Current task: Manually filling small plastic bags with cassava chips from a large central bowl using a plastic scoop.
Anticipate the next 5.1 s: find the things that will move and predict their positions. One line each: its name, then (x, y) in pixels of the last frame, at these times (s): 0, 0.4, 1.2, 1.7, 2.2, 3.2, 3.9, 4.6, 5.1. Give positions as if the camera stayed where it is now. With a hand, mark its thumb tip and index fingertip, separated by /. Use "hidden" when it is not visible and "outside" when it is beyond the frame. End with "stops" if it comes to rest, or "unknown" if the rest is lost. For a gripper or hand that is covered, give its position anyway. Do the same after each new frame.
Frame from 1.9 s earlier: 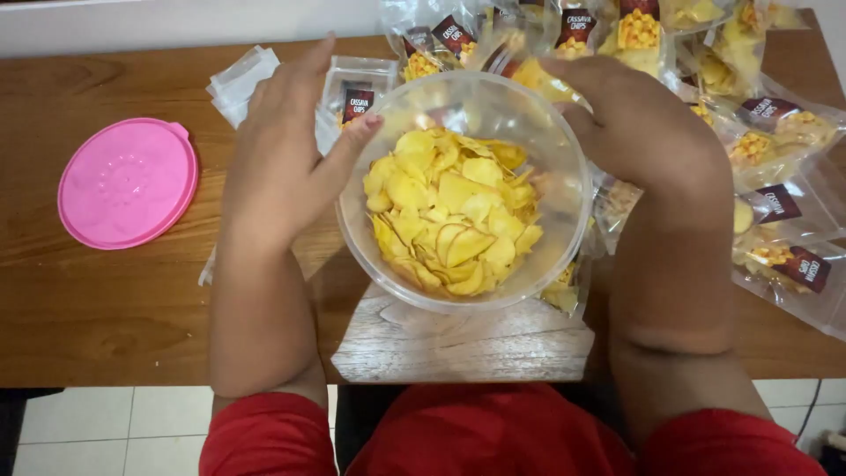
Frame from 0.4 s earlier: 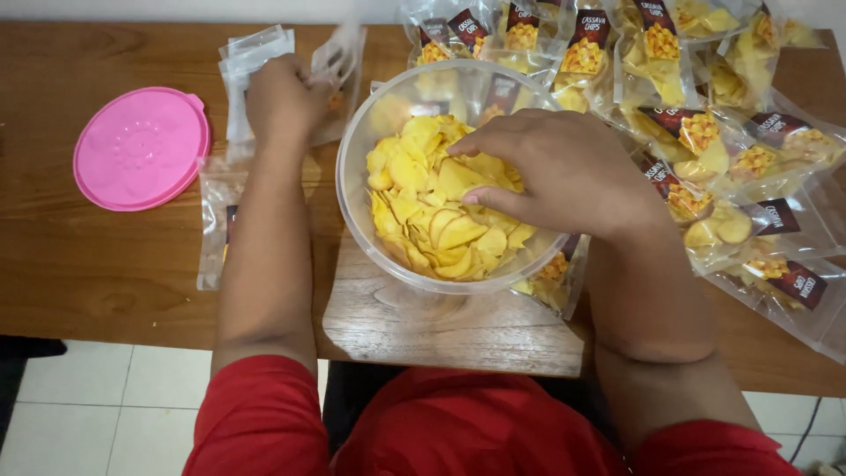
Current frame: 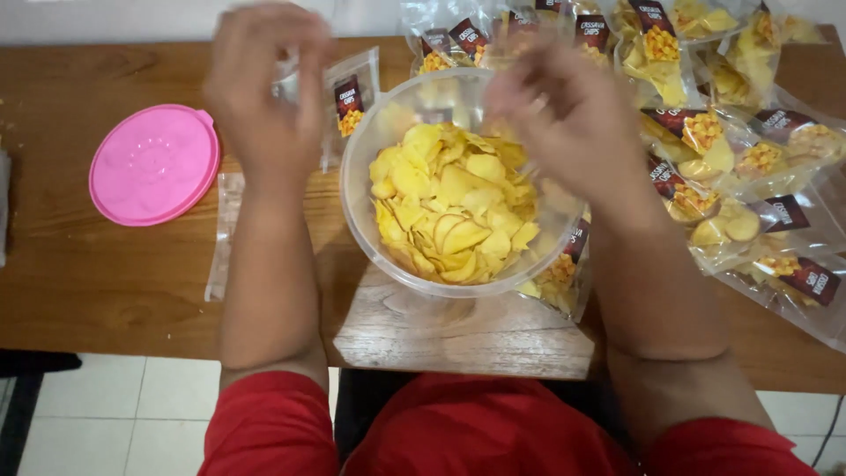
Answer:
clear cassava chips pouch with dark red label: (297, 59) (495, 110) (441, 108) (441, 114) (442, 117) (437, 100) (454, 124) (433, 129) (360, 110)
left hand: (304, 34)/(326, 46) (411, 92)/(413, 110) (482, 213)/(445, 211) (454, 191)/(450, 210) (465, 185)/(432, 219) (440, 164)/(429, 191) (484, 197)/(440, 64) (449, 169)/(442, 48) (443, 155)/(353, 87)
right hand: (504, 88)/(494, 90) (647, 68)/(602, 17) (460, 203)/(445, 112) (461, 219)/(434, 153) (474, 172)/(439, 123) (520, 121)/(522, 139) (489, 197)/(490, 114) (478, 170)/(481, 101) (574, 102)/(572, 149)

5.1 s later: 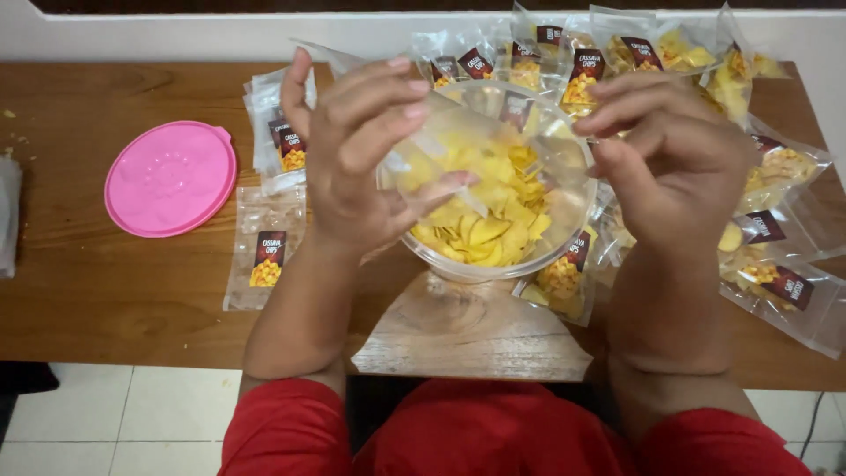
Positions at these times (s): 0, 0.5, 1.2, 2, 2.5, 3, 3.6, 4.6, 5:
clear cassava chips pouch with dark red label: (416, 132) (347, 149) (333, 134) (426, 134) (412, 130) (414, 134) (417, 129) (306, 102) (275, 115)
handful of yellow cassava chips: hidden hidden (472, 160) (566, 97) (500, 89) (512, 81) (462, 118) (318, 111) (291, 128)
left hand: (483, 172)/(418, 113) (413, 202)/(303, 92) (411, 199)/(289, 54) (471, 194)/(438, 66) (484, 186)/(424, 49) (488, 177)/(419, 44) (484, 169)/(422, 46) (276, 79)/(254, 10) (244, 120)/(192, 6)
right hand: (598, 129)/(594, 168) (494, 197)/(437, 154) (495, 198)/(461, 154) (553, 132)/(566, 103) (482, 108)/(487, 73) (493, 76)/(532, 99) (467, 61)/(468, 73) (473, 78)/(496, 109) (457, 222)/(410, 171)

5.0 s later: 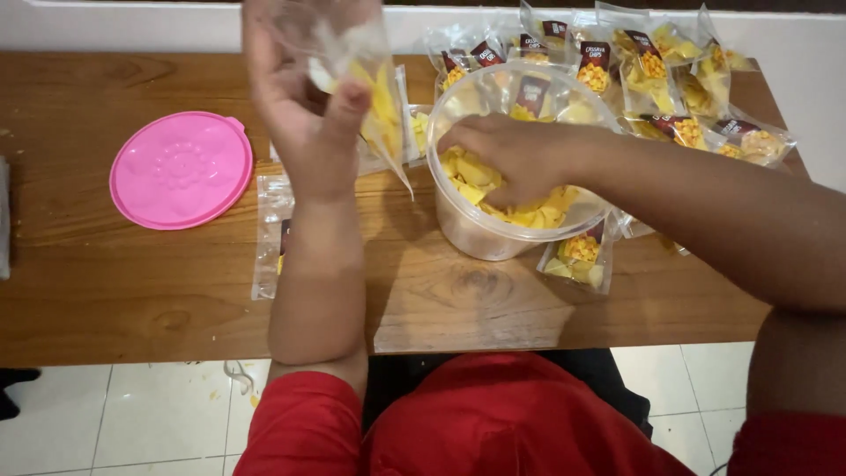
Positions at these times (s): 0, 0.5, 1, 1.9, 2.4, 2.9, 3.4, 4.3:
clear cassava chips pouch with dark red label: (360, 86) (380, 98) (399, 83) (453, 114) (476, 111) (474, 115) (476, 106) (367, 71)
handful of yellow cassava chips: (373, 99) (383, 119) (397, 109) hidden hidden hidden hidden hidden
handful of yellow cassava chips: hidden (475, 169) (476, 170) (579, 80) (542, 71) (539, 91) (507, 99) (362, 69)
left hand: (348, 85)/outside (416, 99)/outside (439, 101)/(374, 2) (503, 160)/(465, 50) (522, 157)/(488, 45) (519, 156)/(489, 50) (519, 145)/(489, 43) (362, 78)/outside
right hand: (494, 200)/(446, 153) (495, 192)/(461, 159) (496, 179)/(455, 155) (582, 62)/(579, 65) (557, 58)/(550, 50) (557, 84)/(550, 69) (520, 79)/(518, 49) (530, 163)/(518, 127)

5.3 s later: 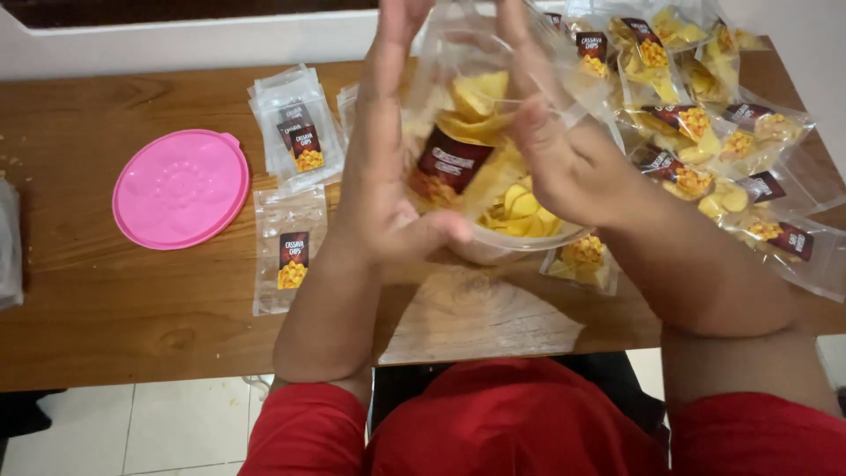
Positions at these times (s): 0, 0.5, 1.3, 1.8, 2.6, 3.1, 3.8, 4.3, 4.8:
clear cassava chips pouch with dark red label: (465, 132) (558, 138) (638, 105) (628, 112) (597, 140) (564, 135) (641, 28) hidden hidden
clear cassava chips pouch with dark red label: (303, 140) (303, 140) (303, 140) (303, 140) (303, 140) (303, 140) (303, 140) (302, 120) (337, 58)
handful of yellow cassava chips: (478, 106) (563, 114) hidden hidden hidden hidden hidden hidden hidden
left hand: (493, 252)/(434, 22) (504, 278)/(515, 25) (629, 113)/(612, 42) (644, 148)/(634, 48) (602, 115)/(620, 95) (574, 107)/(577, 98) (376, 85)/(332, 71) (351, 142)/(292, 117) (352, 44)/(365, 29)
right hand: (516, 107)/outside (637, 96)/(645, 103) (725, 89)/(649, 8) (679, 144)/(632, 7) (623, 124)/(625, 103) (554, 179)/(565, 73) (626, 50)/outside outside/(700, 24) (754, 17)/(724, 1)

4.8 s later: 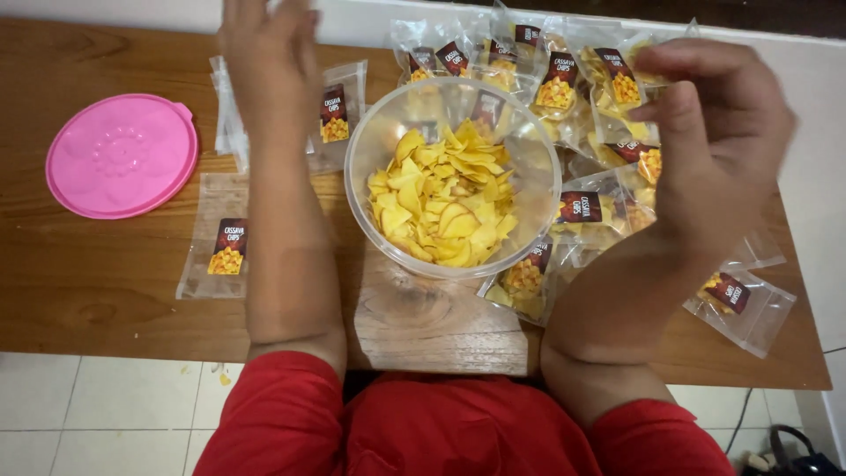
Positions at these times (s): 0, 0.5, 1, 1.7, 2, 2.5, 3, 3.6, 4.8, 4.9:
clear cassava chips pouch with dark red label: (271, 46) (476, 45) (422, 72) (406, 88) (433, 63) (458, 123) (442, 124) (400, 109) (428, 115) (438, 117)
small bunch of yellow cassava chips: hidden hidden hidden hidden hidden hidden hidden hidden (580, 122) (550, 101)
left hand: (302, 31)/(316, 17) (514, 201)/(497, 84) (504, 188)/(464, 152) (472, 153)/(465, 164) (468, 140)/(464, 153) (515, 186)/(478, 35) (551, 225)/(548, 94) (476, 189)/(410, 38) (501, 192)/(461, 28) (513, 199)/(473, 37)
right hand: (676, 78)/(660, 53) (560, 90)/(568, 45) (496, 193)/(491, 116) (512, 110)/(542, 102) (524, 106)/(491, 118) (507, 176)/(538, 92) (479, 193)/(498, 118) (472, 166)/(486, 153) (593, 119)/(655, 96) (568, 104)/(624, 100)

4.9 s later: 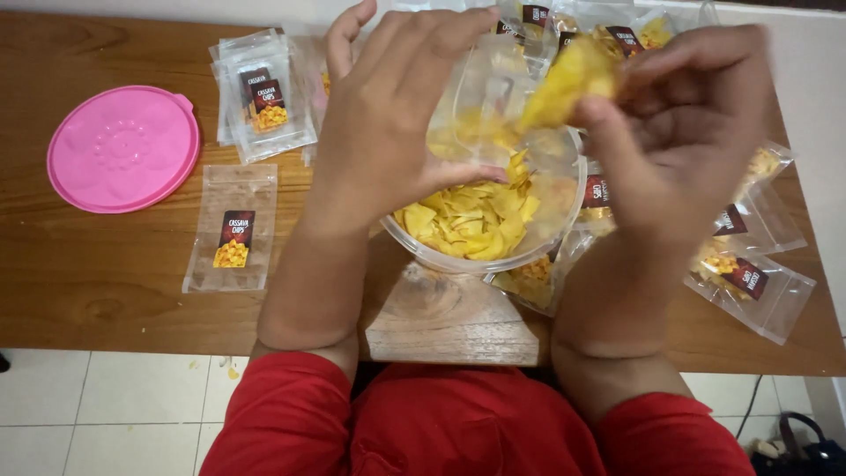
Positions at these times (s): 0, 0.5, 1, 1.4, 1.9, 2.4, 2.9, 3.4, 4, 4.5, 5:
clear cassava chips pouch with dark red label: (456, 99) (309, 60) (349, 66) (403, 71) (457, 94) (393, 45) (378, 49) (383, 68) (392, 68) (440, 90) (443, 87)
small bunch of yellow cassava chips: (568, 83) (456, 79) (326, 74) hidden hidden hidden hidden hidden hidden hidden hidden
yellow cassava chip: hidden hidden hidden (485, 158) (486, 112) hidden hidden hidden hidden hidden hidden
handful of yellow cassava chips: hidden hidden hidden hidden hidden hidden hidden hidden (521, 107) (550, 93) (546, 86)
left hand: (527, 187)/(487, 17) (409, 105)/outside (457, 138)/outside (495, 140)/outside (534, 182)/(489, 11) (481, 110)/outside (475, 120)/outside (482, 133)/outside (476, 136)/outside (488, 164)/(472, 26) (497, 159)/(469, 14)
right hand: (586, 86)/(647, 79) (539, 112)/(559, 138) (442, 219)/(442, 220) (501, 176)/(494, 148) (534, 111)/(511, 123) (504, 147)/(495, 78) (500, 162)/(474, 119) (505, 144)/(511, 159) (536, 119)/(543, 80) (564, 116)/(597, 78) (563, 110)/(584, 75)

